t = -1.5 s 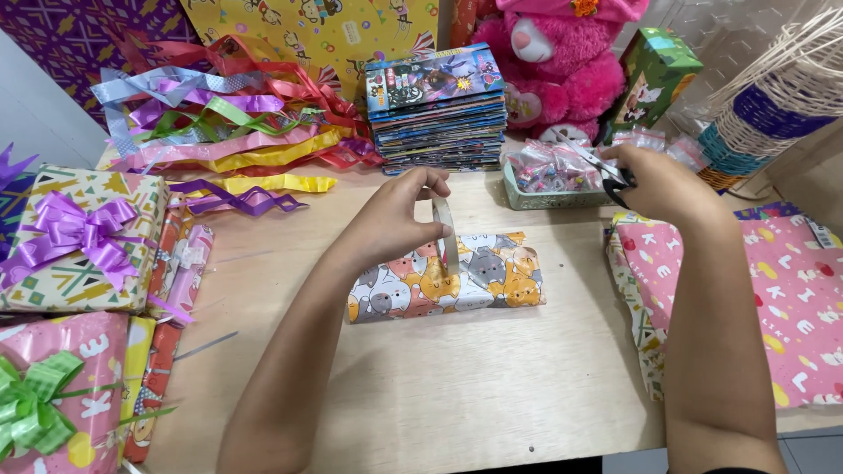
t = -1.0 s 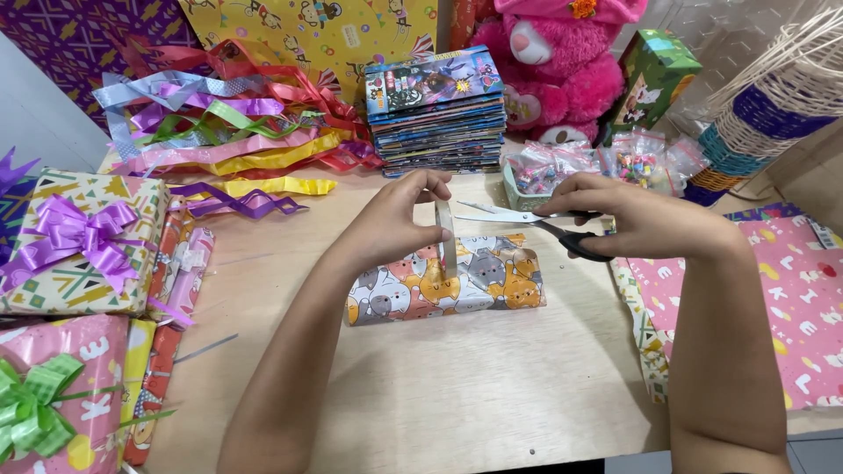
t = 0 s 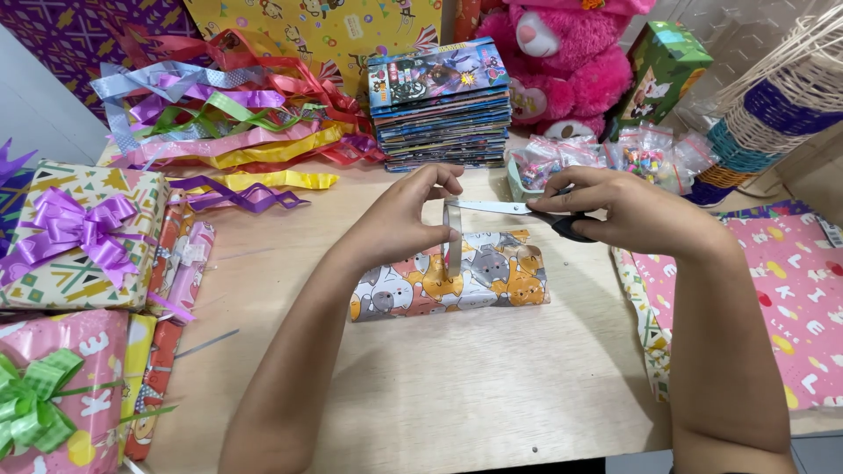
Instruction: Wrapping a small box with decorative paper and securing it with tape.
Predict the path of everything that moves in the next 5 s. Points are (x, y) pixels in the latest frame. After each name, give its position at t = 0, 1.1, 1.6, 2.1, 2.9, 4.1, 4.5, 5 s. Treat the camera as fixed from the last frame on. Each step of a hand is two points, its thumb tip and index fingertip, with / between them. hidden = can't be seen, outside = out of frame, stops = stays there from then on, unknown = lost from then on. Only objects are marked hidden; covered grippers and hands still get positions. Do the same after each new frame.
roll of tape: (450, 226) (452, 230) (452, 231) (585, 147) (587, 161) stops
black-handled scissors: (536, 212) (607, 178) stops
left hand: (458, 237)/(456, 199) (453, 234)/(452, 178) (428, 270)/(421, 201) (427, 269)/(438, 207) (433, 265)/(454, 220) (430, 268)/(436, 219) (430, 269)/(437, 221) (436, 258)/(436, 219)
right hand: (566, 223)/(530, 209) (476, 270)/(465, 238) (462, 272)/(454, 261) (579, 180)/(578, 169) (461, 225)/(460, 224) (449, 256)/(450, 257) (449, 260)/(451, 254) (445, 246)/(442, 230)

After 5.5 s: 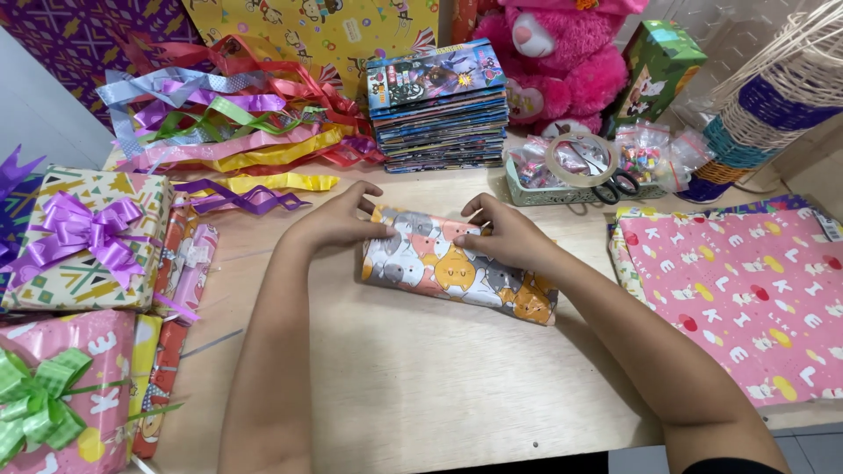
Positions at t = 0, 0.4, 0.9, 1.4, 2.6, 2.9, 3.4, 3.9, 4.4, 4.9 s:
box wrapped in cat-print paper: (456, 265) (453, 202) (443, 221) (439, 218) (447, 228) stops
left hand: (390, 232)/(378, 196) (436, 260)/(430, 202) (436, 276)/(420, 234) (433, 252)/(422, 223) (435, 246)/(395, 194) (434, 241)/(410, 200) (427, 230)/(422, 207) (428, 226)/(410, 220) (423, 217)/(420, 219) (426, 217)/(424, 222)
right hand: (461, 244)/(464, 218) (472, 196)/(474, 185) (455, 263)/(446, 228) (453, 267)/(445, 232) (463, 240)/(493, 190) (461, 239)/(477, 191) (461, 234)/(469, 198) (460, 236)/(461, 201) (461, 237)/(465, 201) (476, 213)/(482, 203)

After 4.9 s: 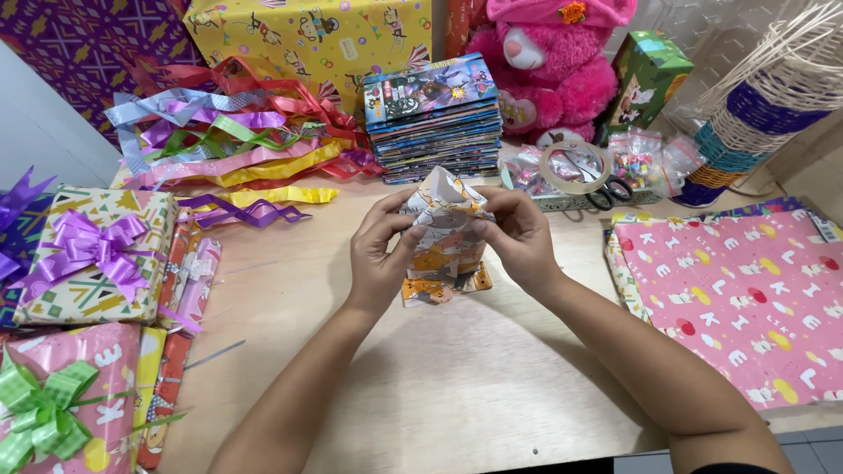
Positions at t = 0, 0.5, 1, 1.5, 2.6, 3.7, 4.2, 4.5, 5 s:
box wrapped in cat-print paper: (444, 242) (447, 243) (446, 244) (445, 246) (447, 247) (446, 252) (449, 268) (455, 295) (454, 302)
left hand: (423, 226)/(422, 231) (432, 225)/(418, 222) (439, 219)/(441, 205) (433, 211)/(433, 198) (443, 225)/(436, 209) (437, 218)/(436, 219) (429, 212)/(442, 209) (416, 230)/(429, 226) (419, 258)/(430, 240)
right hand: (472, 221)/(478, 211) (474, 214)/(478, 176) (455, 221)/(443, 201) (456, 209)/(453, 199) (455, 218)/(448, 207) (453, 219)/(447, 210) (456, 212)/(449, 202) (447, 225)/(440, 220) (461, 240)/(443, 243)

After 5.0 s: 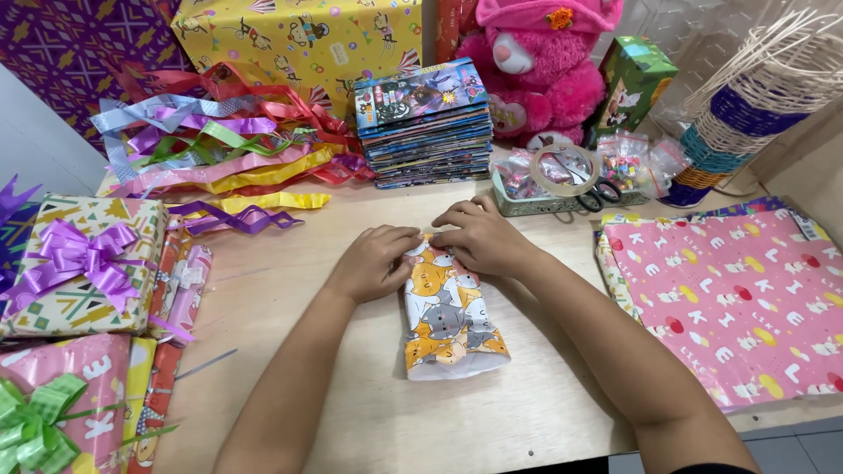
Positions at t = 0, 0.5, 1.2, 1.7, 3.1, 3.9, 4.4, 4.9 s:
roll of tape: (564, 169) (560, 168) (432, 215) (425, 220) (422, 212) (424, 213) stops
black-handled scissors: (586, 183) (586, 183) (586, 183) (586, 183) (589, 178) (557, 181) (506, 209) (506, 207)
left hand: (411, 261)/(422, 243) (415, 262)/(421, 249) (416, 262)/(420, 249) (408, 239)/(412, 237) (422, 211)/(424, 191) (430, 210)/(426, 194) (427, 220)/(430, 198) (429, 221)/(432, 200)
right hand: (453, 243)/(436, 246) (535, 185)/(536, 164) (437, 233)/(440, 232) (433, 244)/(439, 246) (519, 185)/(510, 177) (582, 203)/(552, 175) (543, 226)/(502, 206) (543, 221)/(502, 205)

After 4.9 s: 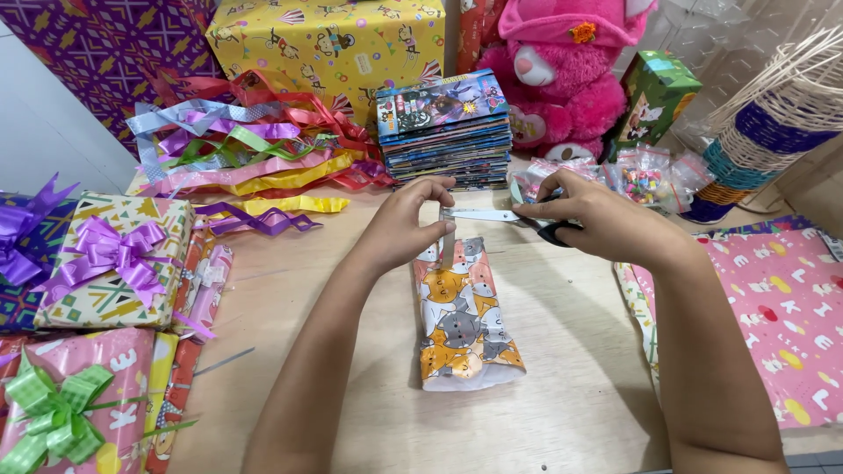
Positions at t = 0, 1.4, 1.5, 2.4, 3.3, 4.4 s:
box wrapped in cat-print paper: (462, 313) (462, 313) (462, 313) (464, 316) (484, 329) (484, 332)
roll of tape: (445, 226) (451, 227) (451, 228) (497, 173) (554, 183) (554, 183)
black-handled scissors: (524, 219) (610, 194) stops
left hand: (446, 230)/(450, 209) (451, 232)/(445, 189) (452, 233)/(446, 187) (429, 247)/(421, 201) (446, 258)/(467, 218) (446, 258)/(458, 215)
right hand: (560, 233)/(520, 216) (473, 261)/(461, 236) (443, 284)/(436, 256) (493, 212)/(491, 194) (474, 226)/(473, 217) (470, 262)/(474, 266)

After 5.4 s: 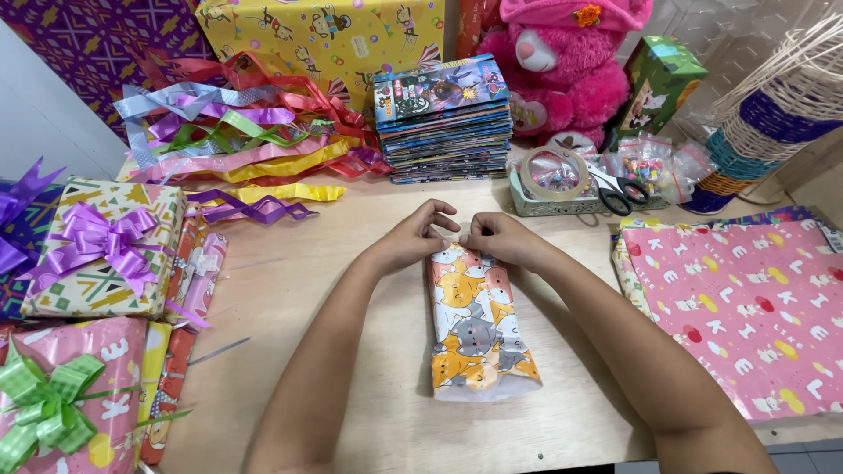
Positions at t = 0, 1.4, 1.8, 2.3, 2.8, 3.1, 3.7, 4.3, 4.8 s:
box wrapped in cat-print paper: (476, 320) (416, 170) (445, 203) (470, 242) (481, 260) (487, 255) (483, 230) (462, 230) (470, 219)
left hand: (445, 247)/(456, 213) (431, 191)/(388, 172) (464, 246)/(421, 189) (461, 269)/(443, 211) (462, 274)/(461, 231) (459, 276)/(456, 225) (457, 270)/(423, 211) (464, 260)/(430, 214) (461, 258)/(424, 201)
right hand: (461, 244)/(475, 248) (463, 228)/(476, 177) (461, 223)/(493, 174) (521, 255)/(498, 224) (516, 273)/(482, 266) (533, 268)/(545, 253) (526, 235)/(539, 219) (462, 233)/(476, 224) (510, 217)/(517, 205)

